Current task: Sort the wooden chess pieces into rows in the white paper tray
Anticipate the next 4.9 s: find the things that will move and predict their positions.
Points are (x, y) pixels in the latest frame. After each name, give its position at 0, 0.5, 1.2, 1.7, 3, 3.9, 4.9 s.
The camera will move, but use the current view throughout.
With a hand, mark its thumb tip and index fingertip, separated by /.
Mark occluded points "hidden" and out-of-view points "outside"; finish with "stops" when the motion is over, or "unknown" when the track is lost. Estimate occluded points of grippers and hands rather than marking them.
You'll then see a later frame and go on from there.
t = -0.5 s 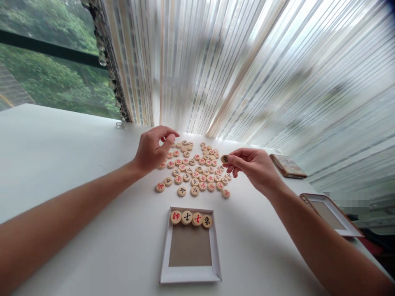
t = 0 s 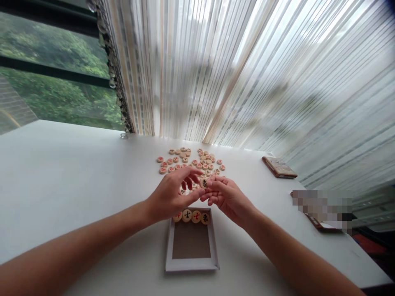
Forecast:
round wooden chess piece with black 象 character: (204, 183) (206, 196) (207, 199) (207, 198) (211, 206) (209, 206) (206, 200)
left hand: (204, 190)/(204, 177) (207, 203)/(207, 193) (208, 201)/(213, 198) (211, 205)/(216, 189) (210, 214)/(220, 202) (208, 214)/(218, 201) (204, 201)/(207, 190)
right hand: (204, 182)/(208, 185) (206, 196)/(209, 200) (207, 197)/(208, 202) (208, 202)/(207, 198) (204, 217)/(210, 208) (208, 212)/(210, 212) (206, 208)/(210, 192)

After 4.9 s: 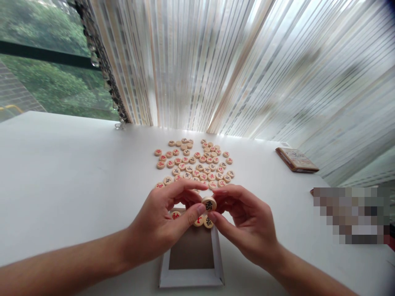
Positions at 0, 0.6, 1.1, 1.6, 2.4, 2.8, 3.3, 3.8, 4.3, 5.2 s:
round wooden chess piece with black 象 character: (209, 205) (209, 205) (211, 205) (210, 209) (212, 214) (212, 215) (212, 218) (211, 210) (211, 219) (211, 221)
left hand: (205, 207)/(209, 192) (205, 211)/(211, 195) (209, 208)/(215, 201) (212, 219)/(218, 200) (214, 226)/(215, 208) (212, 224)/(215, 210) (216, 228)/(215, 215) (210, 217)/(212, 207) (201, 221)/(208, 226) (179, 177)/(185, 176)
right hand: (209, 215)/(213, 196) (208, 216)/(209, 197) (208, 212)/(207, 205) (208, 210)/(212, 221) (216, 211)/(210, 218) (206, 235)/(211, 216) (208, 221)/(211, 220) (209, 217)/(210, 214) (210, 229)/(207, 217) (215, 225)/(213, 221)

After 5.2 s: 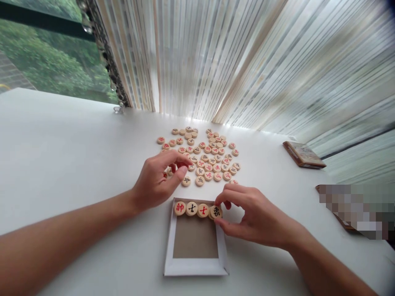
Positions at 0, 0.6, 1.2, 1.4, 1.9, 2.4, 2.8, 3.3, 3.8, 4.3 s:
right hand: (220, 217)/(218, 213) (219, 217)/(217, 212) (220, 215)/(220, 208) (226, 195)/(227, 195) (230, 172)/(235, 184) stops

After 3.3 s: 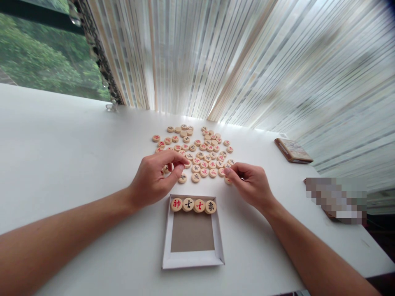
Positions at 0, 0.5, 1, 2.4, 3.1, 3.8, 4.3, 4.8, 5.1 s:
left hand: (181, 166)/(188, 166) (182, 165)/(188, 166) (182, 166)/(188, 167) (182, 166)/(186, 167) (159, 138)/(161, 137) (169, 153)/(173, 155) (167, 150)/(171, 150) (171, 142)/(173, 140) (165, 138)/(167, 136)
right hand: (224, 169)/(230, 182) (224, 170)/(229, 181) (224, 169)/(230, 181) (227, 167)/(231, 179) (239, 155)/(239, 166) (234, 156)/(234, 167) (246, 147)/(236, 160) (230, 142)/(226, 145) (213, 133)/(214, 130)

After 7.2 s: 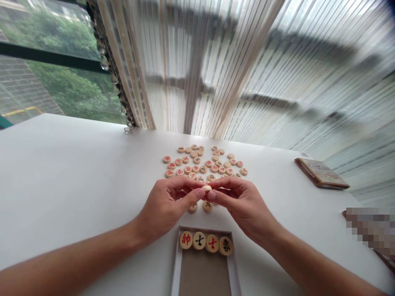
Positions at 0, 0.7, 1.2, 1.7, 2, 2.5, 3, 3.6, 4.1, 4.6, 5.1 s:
round wooden chess piece with red 相 character: (207, 189) (206, 191) (209, 192) (208, 196) (212, 202) (211, 202) (214, 202) (211, 200) (215, 203) (212, 201) (211, 202)
left hand: (208, 192)/(209, 189) (209, 191)/(211, 189) (212, 206)/(209, 186) (212, 207)/(216, 188) (210, 210)/(219, 195) (211, 209)/(216, 195) (210, 209)/(218, 194) (213, 208)/(219, 191) (209, 210)/(218, 197) stops
right hand: (206, 197)/(208, 187) (210, 191)/(204, 186) (213, 190)/(205, 185) (206, 205)/(204, 194) (204, 216)/(206, 203) (209, 198)/(204, 204) (204, 214)/(207, 205) (208, 202)/(201, 201) (203, 216)/(208, 207) (208, 220)/(201, 198) (211, 213)/(199, 195)

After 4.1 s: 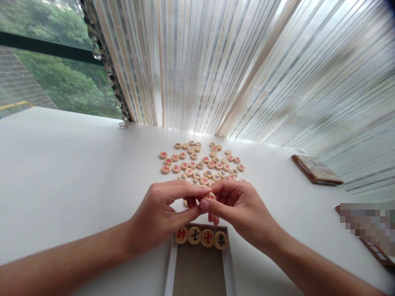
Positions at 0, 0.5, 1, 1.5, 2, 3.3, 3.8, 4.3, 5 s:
round wooden chess piece with red 相 character: (209, 199) (207, 196) (206, 197) (208, 200) (205, 197) (205, 190) (205, 197) (207, 202) (208, 203)
left hand: (204, 206)/(214, 193) (206, 207)/(211, 192) (206, 208)/(212, 193) (207, 208)/(214, 194) (207, 206)/(211, 191) (206, 198)/(209, 186) (207, 207)/(210, 188) (210, 212)/(214, 201) (208, 212)/(212, 200)
right hand: (198, 212)/(204, 203) (203, 216)/(196, 194) (206, 209)/(195, 191) (203, 217)/(202, 202) (202, 213)/(196, 196) (206, 206)/(202, 185) (204, 208)/(203, 208) (204, 203)/(211, 215) (200, 217)/(209, 212)

